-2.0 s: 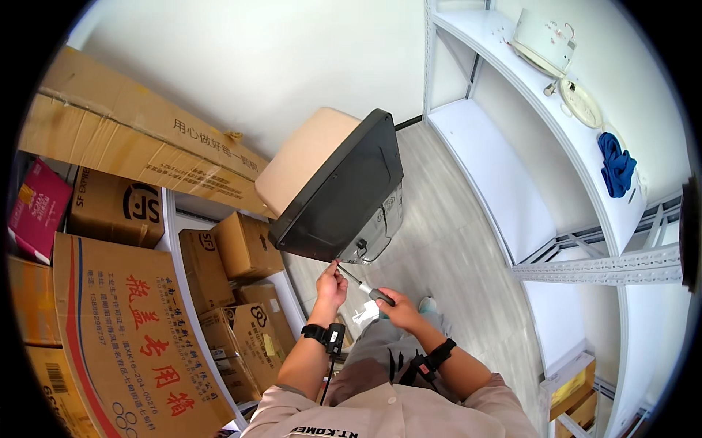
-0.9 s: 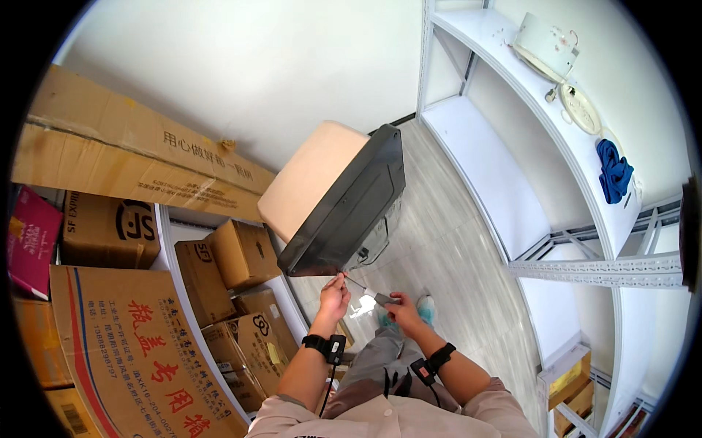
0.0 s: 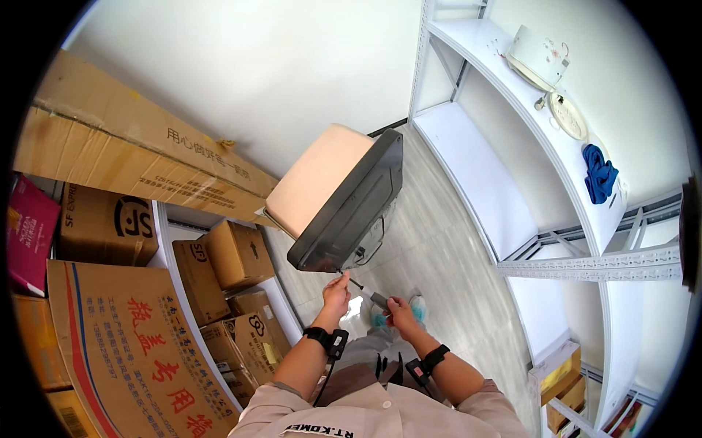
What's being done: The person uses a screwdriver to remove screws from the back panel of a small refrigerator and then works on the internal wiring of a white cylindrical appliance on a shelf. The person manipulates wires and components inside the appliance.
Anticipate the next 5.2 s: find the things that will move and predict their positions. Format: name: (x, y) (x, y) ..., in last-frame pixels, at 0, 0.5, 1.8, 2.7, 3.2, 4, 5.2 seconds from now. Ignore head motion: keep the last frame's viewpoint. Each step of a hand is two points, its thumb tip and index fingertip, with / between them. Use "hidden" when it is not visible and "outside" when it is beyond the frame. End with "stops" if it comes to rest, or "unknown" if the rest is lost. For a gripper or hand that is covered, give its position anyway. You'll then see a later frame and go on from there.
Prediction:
screwdriver with gray and white handle: (371, 293) (372, 293) (372, 293) (433, 298) (500, 321) (522, 327) (524, 317)
left hand: (346, 272)/(346, 276) (347, 273)/(352, 274) (345, 283)/(351, 280) (382, 277)/(386, 283) (450, 303)/(456, 298) (477, 323)/(480, 324) (481, 312)/(481, 316)
right hand: (388, 298)/(386, 300) (385, 301)/(386, 297) (390, 293)/(385, 300) (461, 304)/(451, 302) (525, 327)/(516, 323) (546, 326)/(537, 322) (544, 320)/(539, 312)

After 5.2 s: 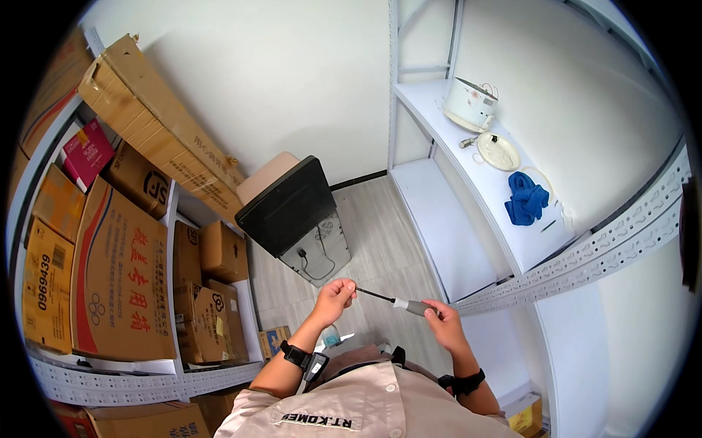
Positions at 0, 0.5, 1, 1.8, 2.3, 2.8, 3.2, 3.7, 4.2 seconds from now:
screwdriver with gray and white handle: (403, 303) (399, 300) (360, 288) (330, 266) (328, 263) stops
left hand: (352, 283)/(354, 289) (353, 273)/(356, 279) (326, 262)/(330, 265) (310, 247)/(313, 249) (309, 246)/(311, 248) (309, 243)/(311, 244) stops
right hand: (426, 311)/(423, 304) (418, 315)/(419, 303) (374, 305)/(375, 294) (336, 279)/(341, 270) (334, 276)/(339, 268) stops

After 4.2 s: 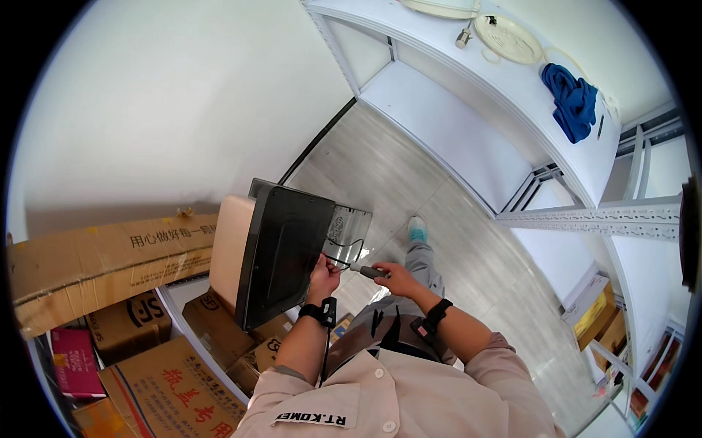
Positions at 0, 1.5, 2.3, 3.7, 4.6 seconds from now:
right hand: (375, 281)/(373, 267) (380, 262)/(379, 270) (380, 262)/(378, 269) (376, 262)/(372, 269) (370, 270)/(373, 267)

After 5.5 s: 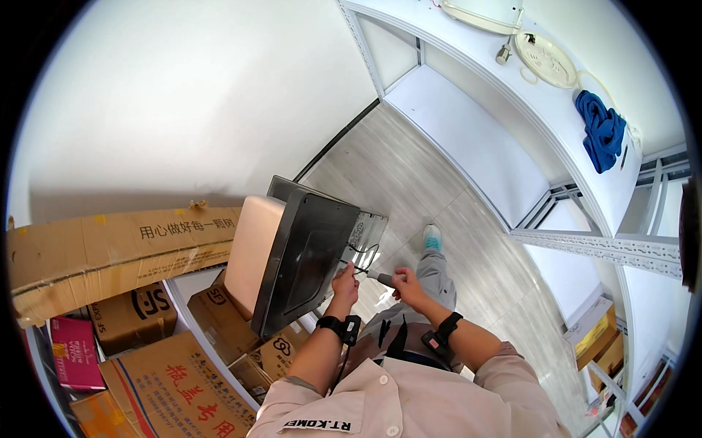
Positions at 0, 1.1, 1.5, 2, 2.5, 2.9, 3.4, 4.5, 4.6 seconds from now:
screwdriver with gray and white handle: (376, 276) (376, 275) (379, 274) (416, 264) (426, 233) (429, 228) (409, 210) (416, 232) (417, 232)
left hand: (350, 261)/(351, 267) (341, 260)/(345, 259) (339, 260)/(344, 258) (354, 259)/(362, 257) (385, 238)/(389, 234) (390, 226)/(397, 227) (388, 221)/(389, 216) (381, 223)/(382, 220) (381, 223)/(382, 220)
right hand: (392, 276)/(394, 271) (395, 273)/(394, 278) (395, 283)/(398, 275) (432, 272)/(433, 268) (448, 252)/(436, 240) (436, 251)/(428, 242) (413, 227)/(411, 221) (424, 241)/(419, 228) (425, 241)/(419, 228)

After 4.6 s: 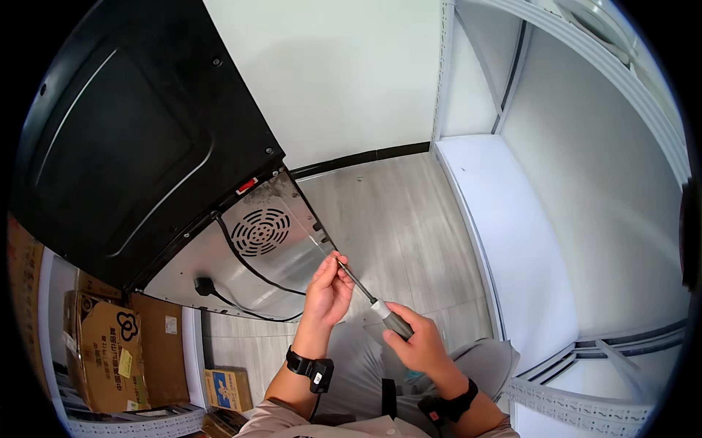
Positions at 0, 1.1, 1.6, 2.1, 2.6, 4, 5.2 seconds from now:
screwdriver with gray and white handle: (381, 309) (364, 285) (357, 276) (355, 279) (350, 278) (349, 280) (350, 273)
left hand: (331, 258)/(336, 254) (319, 237)/(326, 234) (317, 230)/(325, 229) (318, 230)/(324, 228) (316, 230)/(323, 228) (330, 240)/(339, 243) (329, 241)/(339, 244)
right hand: (386, 331)/(389, 304) (378, 313)/(387, 294) (372, 308)/(380, 287) (367, 311)/(377, 288) (360, 312)/(372, 288) (362, 307)/(378, 285) (380, 287)/(364, 289)

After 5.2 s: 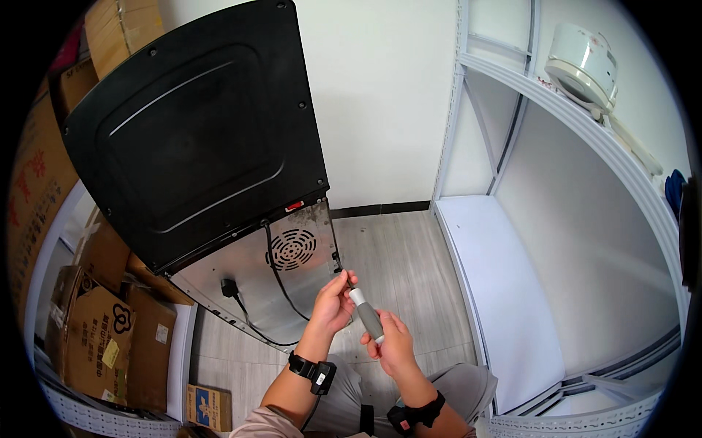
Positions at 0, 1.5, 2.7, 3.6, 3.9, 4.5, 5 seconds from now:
screwdriver with gray and white handle: (359, 299) (377, 302) (364, 329) (344, 334) (338, 334) (335, 332) (362, 312)
left hand: (342, 270)/(351, 274) (326, 289)/(332, 280) (279, 312)/(288, 307) (271, 312)/(279, 308) (270, 311)/(278, 307) (273, 297)/(282, 293) (324, 265)/(334, 266)
right hand: (384, 313)/(369, 314) (404, 317)/(402, 311) (400, 328)/(394, 322) (374, 342)/(375, 332) (364, 349)/(368, 336) (358, 347)/(361, 336) (371, 339)/(380, 323)

